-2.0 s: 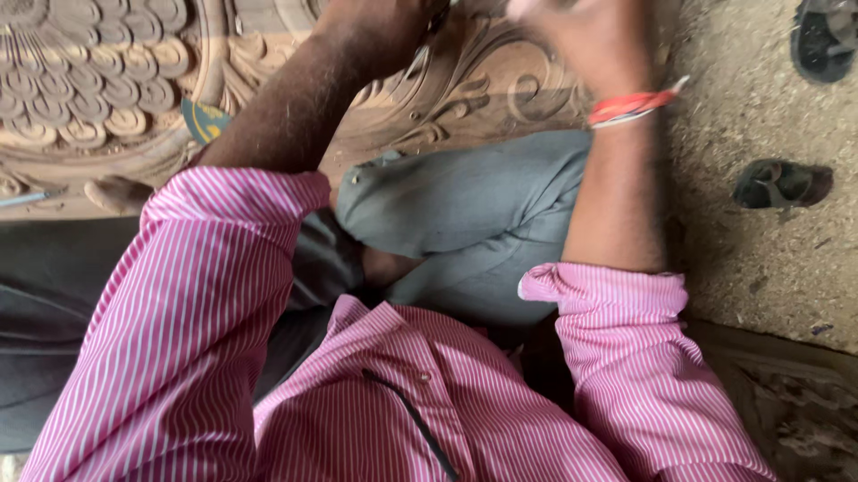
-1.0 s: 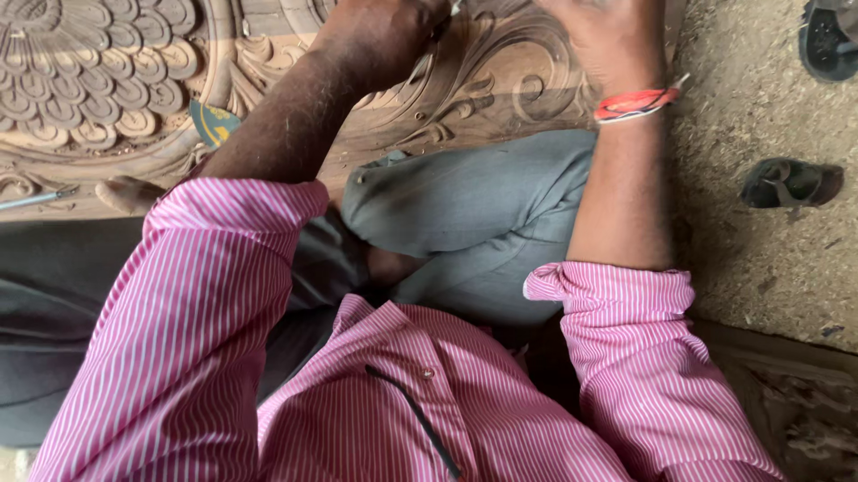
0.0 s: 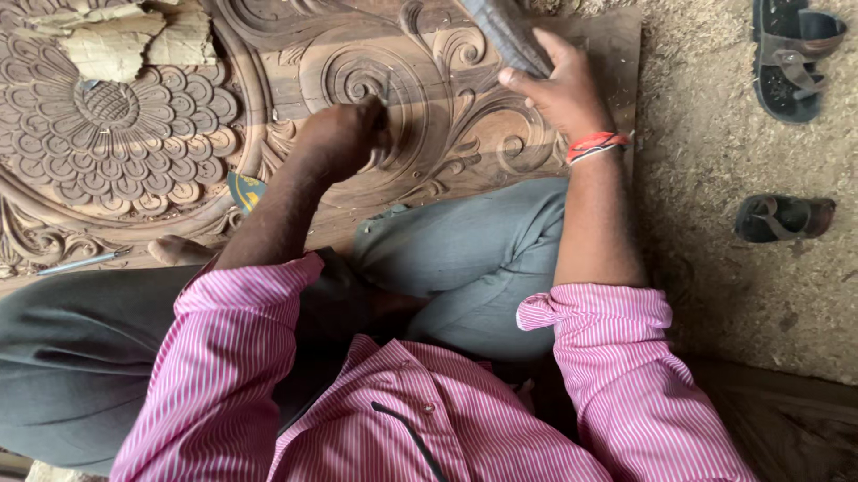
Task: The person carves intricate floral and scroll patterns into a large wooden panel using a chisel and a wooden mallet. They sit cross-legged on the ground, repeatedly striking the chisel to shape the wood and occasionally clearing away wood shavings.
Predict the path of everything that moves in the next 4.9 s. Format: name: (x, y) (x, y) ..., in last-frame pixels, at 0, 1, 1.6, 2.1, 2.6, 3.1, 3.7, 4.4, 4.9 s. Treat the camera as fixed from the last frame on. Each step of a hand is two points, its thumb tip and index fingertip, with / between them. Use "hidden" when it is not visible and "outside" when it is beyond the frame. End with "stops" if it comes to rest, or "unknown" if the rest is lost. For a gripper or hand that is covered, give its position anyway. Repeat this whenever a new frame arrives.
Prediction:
thin metal chisel: (383, 115) (316, 103) (307, 106) (275, 116) (286, 117) (290, 117) (306, 118) stops
long dark wooden mallet stick: (526, 56) (506, 79) stops
left hand: (386, 126)/(377, 116) (334, 105)/(323, 100) (314, 103)/(298, 97) (291, 108)/(279, 104) (301, 112)/(286, 107) (309, 115)/(296, 107) (320, 114)/(308, 106) stops
right hand: (505, 79)/(530, 30) (500, 118)/(519, 64) (498, 127)/(526, 54) (505, 124)/(530, 51) (500, 122)/(526, 49) stops

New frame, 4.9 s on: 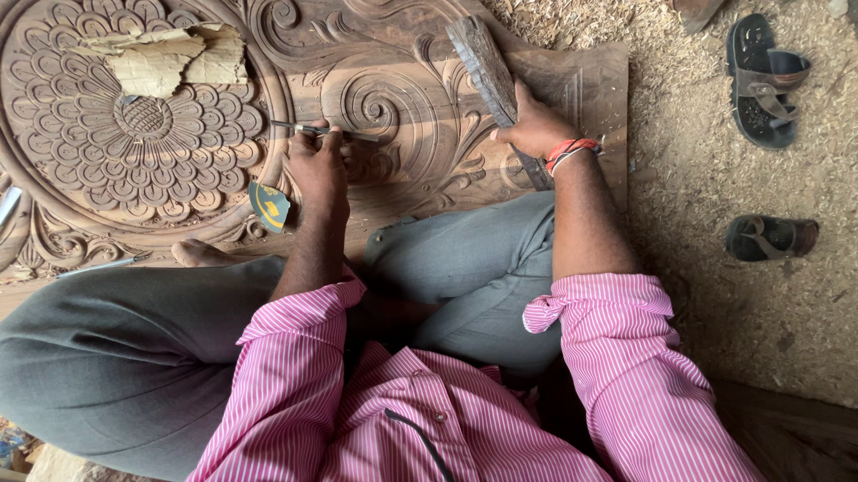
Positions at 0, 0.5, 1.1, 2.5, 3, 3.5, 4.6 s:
thin metal chisel: (323, 131) (360, 122) (413, 67) (422, 65) (424, 69) (428, 76) (376, 106)
long dark wooden mallet stick: (501, 103) (514, 84) (501, 62) hidden (461, 41) (462, 46) (516, 74)
left hand: (335, 130)/(326, 124) (377, 131)/(364, 127) (418, 82)/(409, 66) (420, 83)/(411, 76) (424, 84)/(415, 76) (429, 88)/(416, 71) (381, 128)/(376, 117)
right hand: (494, 139)/(518, 72) (501, 105)/(523, 43) (484, 85)/(511, 24) unknown

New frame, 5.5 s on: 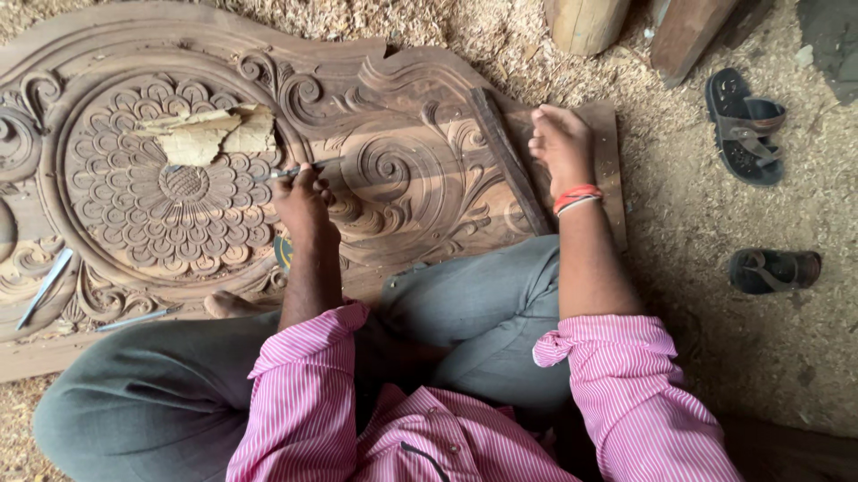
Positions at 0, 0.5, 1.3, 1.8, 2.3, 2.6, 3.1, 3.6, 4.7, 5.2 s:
thin metal chisel: (295, 173) (361, 194) (346, 190) (347, 200) (335, 199) (365, 196) (335, 173) (285, 169) (361, 157) hidden
left hand: (309, 168)/(302, 170) (359, 185)/(367, 186) (355, 186)/(356, 186) (345, 189)/(355, 196) (355, 197)/(342, 189) (383, 198)/(375, 187) (357, 168)/(348, 144) (326, 171)/(308, 140) (365, 161)/(370, 140) unknown
right hand: (530, 117)/(530, 118) (477, 120)/(435, 163) (485, 128)/(454, 158) (509, 143)/(471, 162) (576, 172)/(527, 147) (592, 195)/(537, 156) (433, 262)/(443, 250) (424, 284)/(441, 278) (562, 155)/(515, 185) unknown

